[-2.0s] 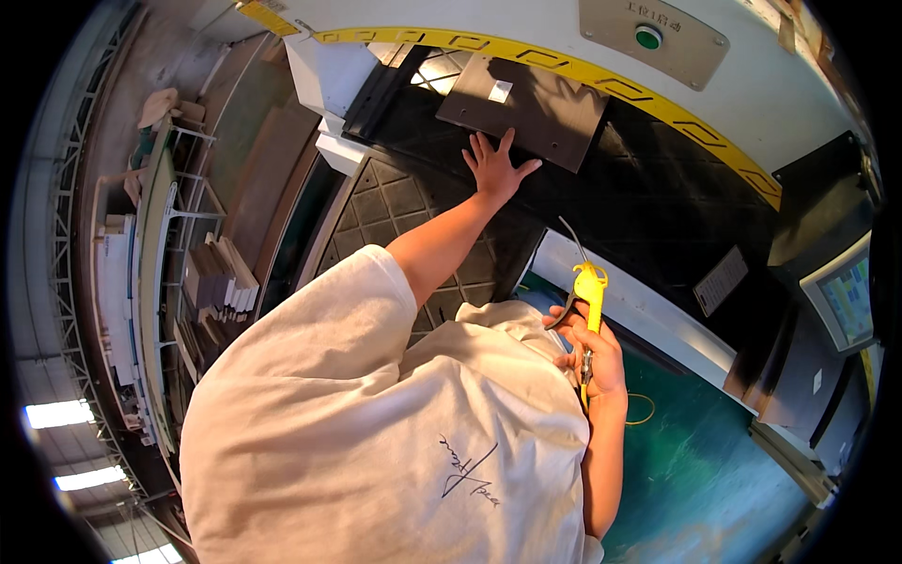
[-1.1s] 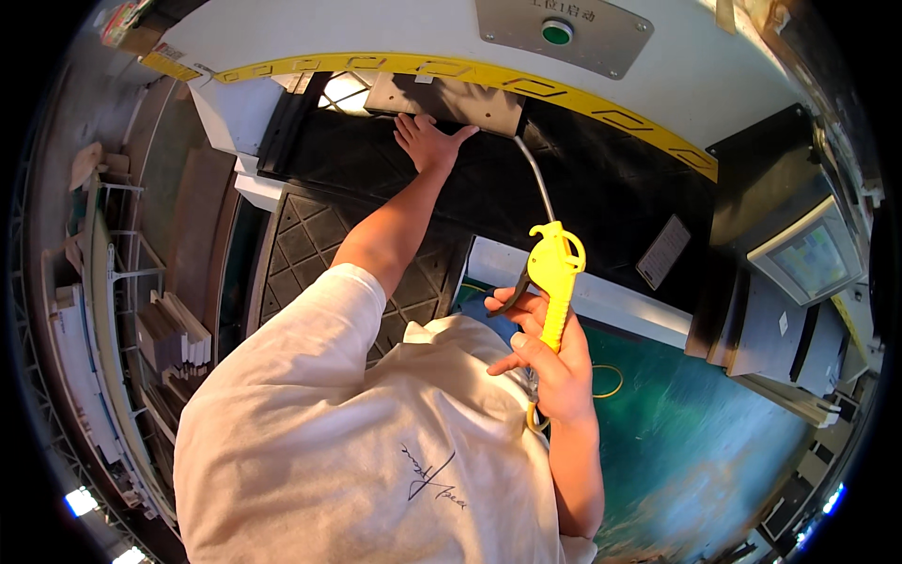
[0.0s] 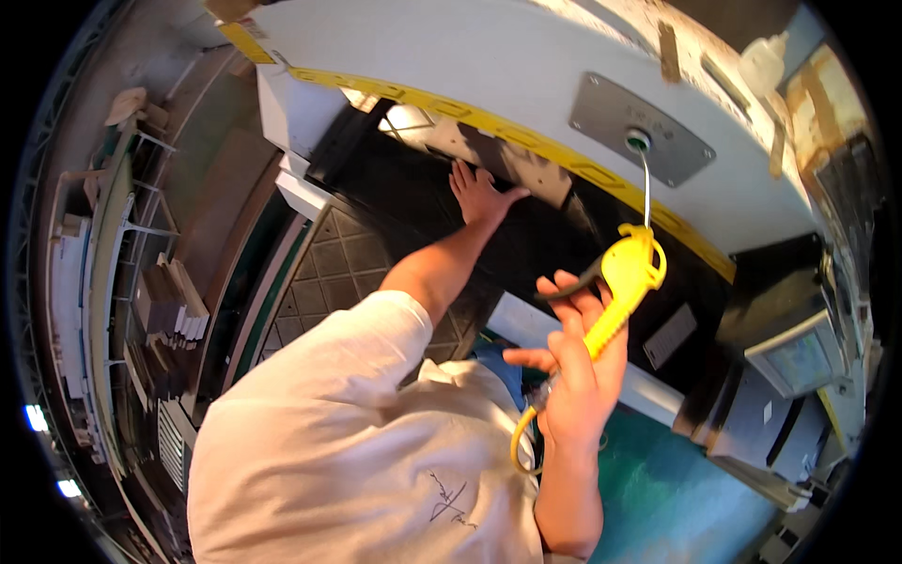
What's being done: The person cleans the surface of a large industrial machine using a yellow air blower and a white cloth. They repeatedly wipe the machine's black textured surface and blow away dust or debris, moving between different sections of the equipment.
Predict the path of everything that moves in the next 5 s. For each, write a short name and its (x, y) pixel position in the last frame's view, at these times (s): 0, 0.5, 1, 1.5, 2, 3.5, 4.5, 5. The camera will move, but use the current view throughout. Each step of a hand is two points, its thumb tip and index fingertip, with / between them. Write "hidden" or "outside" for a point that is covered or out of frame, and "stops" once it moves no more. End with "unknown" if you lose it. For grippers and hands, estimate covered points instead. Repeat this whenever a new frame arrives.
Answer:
yellow air blow gun: (630, 271) (546, 344) (571, 404) (602, 433) (579, 494) (564, 483) stops
left hand: (523, 189)/(489, 178) (520, 187)/(483, 175) (514, 189)/(481, 176) (615, 305)/(605, 301) (659, 329)/(646, 318) (653, 331)/(646, 317) (652, 331)/(645, 316) (657, 318)/(646, 308)
right hand: (558, 333)/(591, 273) (516, 399)/(522, 356) (570, 422)/(558, 414) (581, 451)/(580, 430) (587, 512)/(570, 482) (561, 497)/(547, 492) stops

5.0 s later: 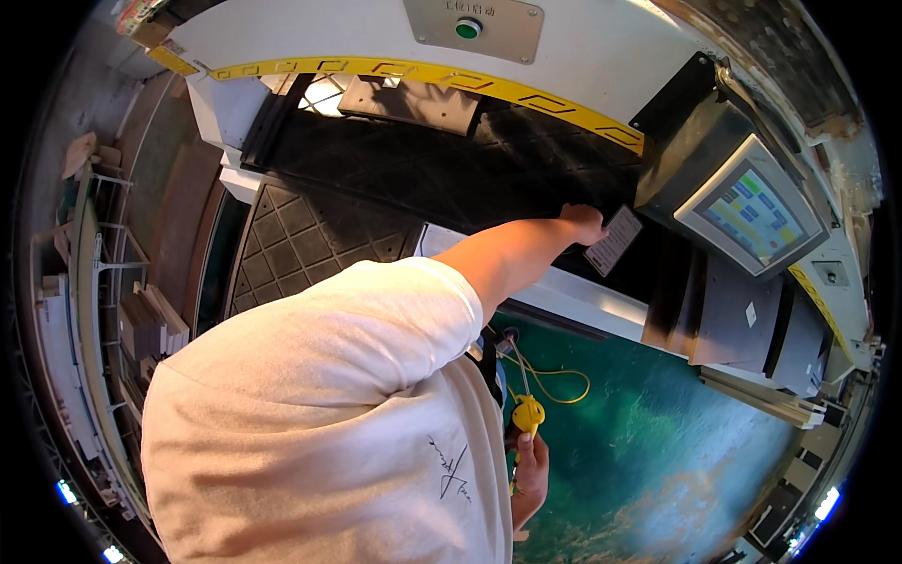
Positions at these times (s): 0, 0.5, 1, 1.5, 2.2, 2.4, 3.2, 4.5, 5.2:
yellow air blow gun: (527, 415) (530, 414) (528, 414) (527, 415) (527, 413) (528, 413) (551, 433) (485, 281) (448, 249)
brown wooden panel with white label: (410, 103) (410, 103) (410, 103) (410, 103) (410, 103) (410, 103) (410, 103) (439, 215) (435, 226)
left hand: (606, 236)/(593, 228) (609, 237)/(596, 225) (602, 247)/(592, 234) (607, 244)/(594, 236) (601, 256)/(593, 241) (606, 237)/(594, 226) (606, 239)/(592, 234) (371, 199)/(369, 179) (361, 208)/(369, 184)
right hand: (525, 430)/(514, 427) (527, 430)/(516, 426) (525, 429)/(515, 424) (524, 428)/(514, 425) (525, 427)/(512, 434) (528, 426)/(516, 434) (552, 446)/(534, 432) (506, 288)/(486, 289) (456, 260)/(449, 270)

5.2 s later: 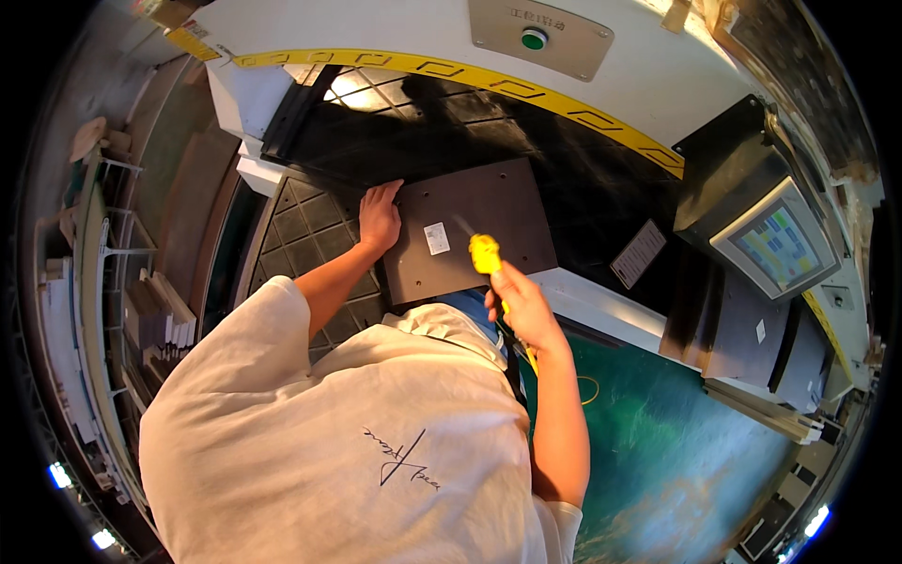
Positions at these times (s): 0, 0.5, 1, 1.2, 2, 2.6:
yellow air blow gun: (486, 257) (515, 229) (496, 340) (525, 389) (568, 270) (594, 435)
brown wooden panel with white label: (468, 230) (464, 231) (460, 232) (457, 232) (459, 228) (575, 327)
left hand: (391, 204)/(401, 181) (396, 198)/(404, 176) (399, 199)/(405, 181) (402, 199)/(406, 183) (401, 251)/(385, 230) (485, 308)/(487, 294)
right hand: (495, 269)/(484, 277) (509, 239)/(506, 234) (515, 354)/(503, 340) (541, 407)/(535, 383) (546, 272)/(539, 267) (573, 424)/(573, 412)

